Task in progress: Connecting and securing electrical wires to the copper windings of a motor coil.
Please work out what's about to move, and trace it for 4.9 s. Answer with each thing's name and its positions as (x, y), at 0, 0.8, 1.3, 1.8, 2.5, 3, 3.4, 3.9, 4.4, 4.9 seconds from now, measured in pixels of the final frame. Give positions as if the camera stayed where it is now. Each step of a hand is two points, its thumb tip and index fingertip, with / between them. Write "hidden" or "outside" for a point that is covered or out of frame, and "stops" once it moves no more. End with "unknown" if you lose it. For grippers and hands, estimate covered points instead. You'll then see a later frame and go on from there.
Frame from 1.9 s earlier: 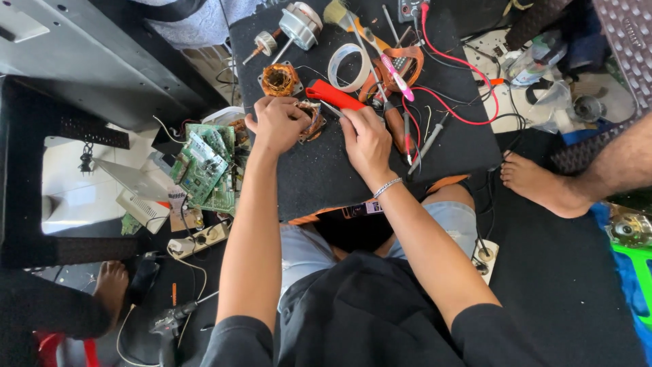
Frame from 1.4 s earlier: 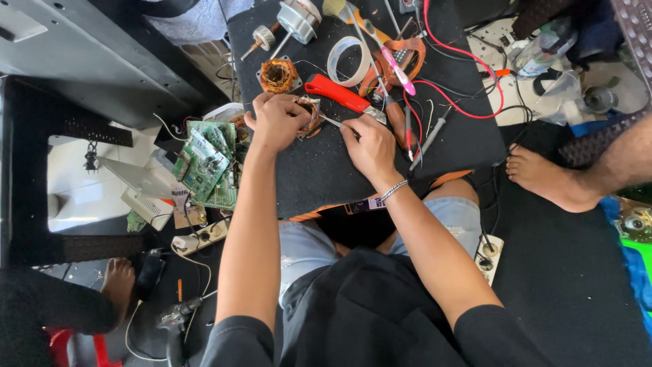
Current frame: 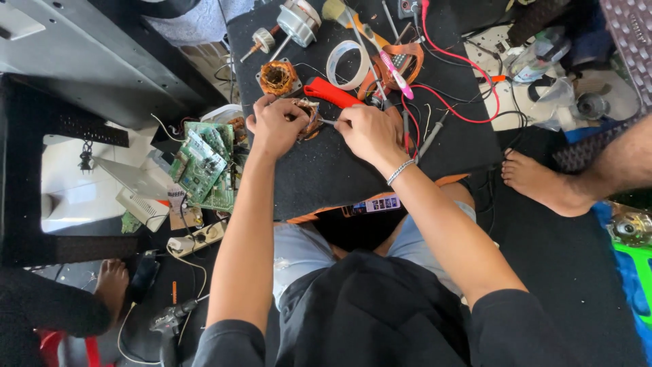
right hand: (340, 122)/(343, 126) (342, 129)/(349, 130) (342, 136)/(343, 134) (341, 136)/(342, 135) (337, 135)/(340, 136) (338, 124)/(342, 133) (338, 129)/(342, 131) stops

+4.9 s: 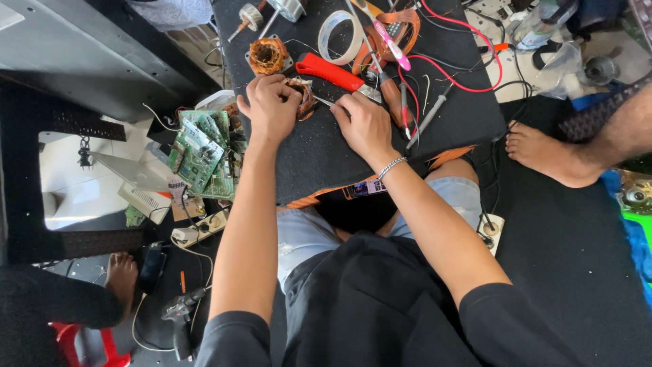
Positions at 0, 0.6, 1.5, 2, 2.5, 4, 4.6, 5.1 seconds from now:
metal tweezers: (326, 102) (329, 94) (326, 90) (330, 88) (331, 88) (331, 87) (316, 101) (319, 99)
left hand: (300, 97)/(297, 99) (304, 89)/(301, 91) (291, 94)/(291, 98) (290, 103)/(287, 105) (284, 103)/(286, 104) (295, 105)/(297, 105) (302, 107)/(302, 108) (303, 109)/(302, 108)
right hand: (333, 108)/(338, 109) (327, 98)/(326, 89) (326, 91)/(328, 96) (327, 89)/(330, 93) (329, 88)/(332, 94) (329, 89)/(332, 93) (319, 107)/(319, 102) (317, 106)/(318, 101)

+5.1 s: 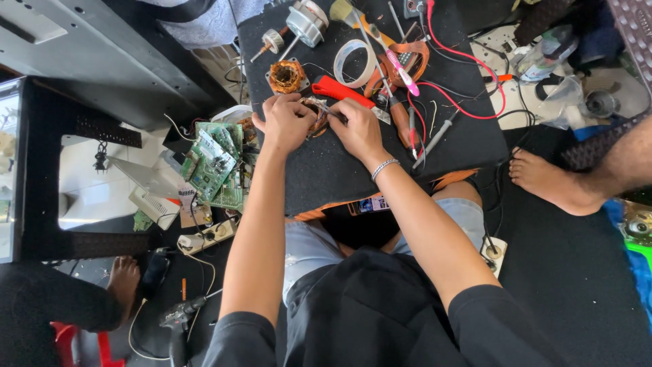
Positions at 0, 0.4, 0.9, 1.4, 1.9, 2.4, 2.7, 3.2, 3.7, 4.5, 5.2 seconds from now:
metal tweezers: (330, 111) (331, 111) (334, 110) (334, 107) (336, 109) (336, 110) (338, 108) (340, 106) (339, 104) (336, 101) (339, 96)
left hand: (314, 119)/(313, 119) (315, 119)/(315, 117) (312, 115)/(307, 110) (317, 114)/(314, 113) (320, 116)/(319, 115) (318, 112)/(317, 110) (318, 113)/(318, 110) (319, 113)/(317, 110) (319, 115)/(321, 110) (314, 114)/(319, 109) (318, 109)/(319, 104)
right hand: (328, 117)/(329, 113) (327, 116)/(330, 112) (327, 112)/(329, 109) (324, 108)/(326, 107) (324, 108)/(324, 108) (324, 111)/(319, 105) (325, 111)/(323, 106) (325, 106)/(325, 106) (326, 106)/(322, 103) (323, 105)/(320, 101) (324, 104)/(327, 99)

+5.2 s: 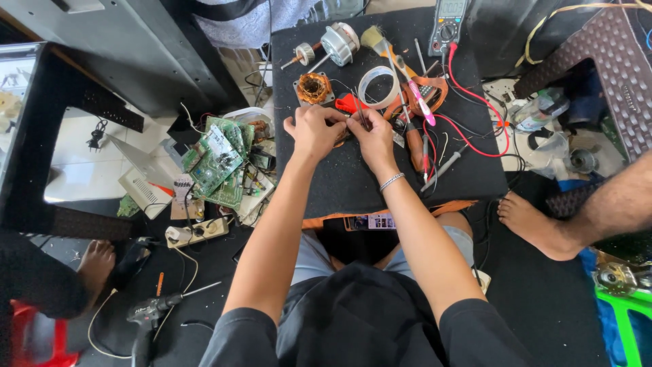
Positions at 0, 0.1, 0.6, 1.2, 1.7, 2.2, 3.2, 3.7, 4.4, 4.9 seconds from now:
metal tweezers: (363, 117) (361, 117) (359, 114) (357, 113) (356, 107) (356, 108) (358, 104) stops

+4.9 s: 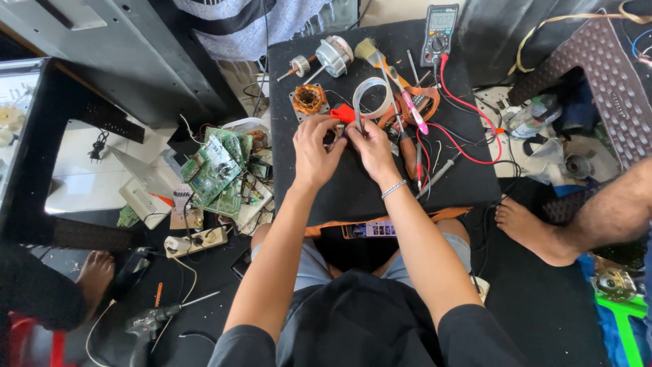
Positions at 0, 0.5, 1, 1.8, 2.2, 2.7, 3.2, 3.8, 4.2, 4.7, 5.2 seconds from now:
metal tweezers: (358, 115) (356, 112) (326, 90) (356, 131) (355, 131) (364, 134) (360, 136) (351, 135) (354, 137) stops
left hand: (345, 142)/(339, 122) (340, 147)/(334, 134) (339, 145)/(334, 133) (345, 142)/(316, 113) (340, 142)/(307, 112) (307, 139)/(303, 130) (305, 128)/(300, 117) (310, 125)/(310, 122) (327, 124)/(330, 112) (343, 122)/(341, 114) (342, 123)/(341, 116)
right hand: (350, 129)/(346, 131) (351, 125)/(348, 128) (328, 108)/(326, 114) (362, 142)/(365, 135) (364, 140)/(362, 135) (368, 146)/(368, 122) (365, 145)/(361, 129) (362, 147)/(359, 130) (359, 144)/(358, 131) stops

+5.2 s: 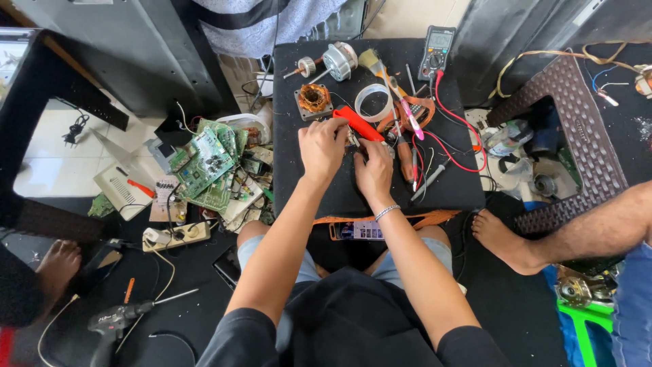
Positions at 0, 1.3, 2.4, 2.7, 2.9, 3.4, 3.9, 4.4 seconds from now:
left hand: (346, 132)/(346, 124) (344, 137)/(343, 135) (342, 140)/(336, 139) stops
right hand: (354, 155)/(358, 142) (354, 146)/(354, 148) (373, 144)/(375, 143) stops

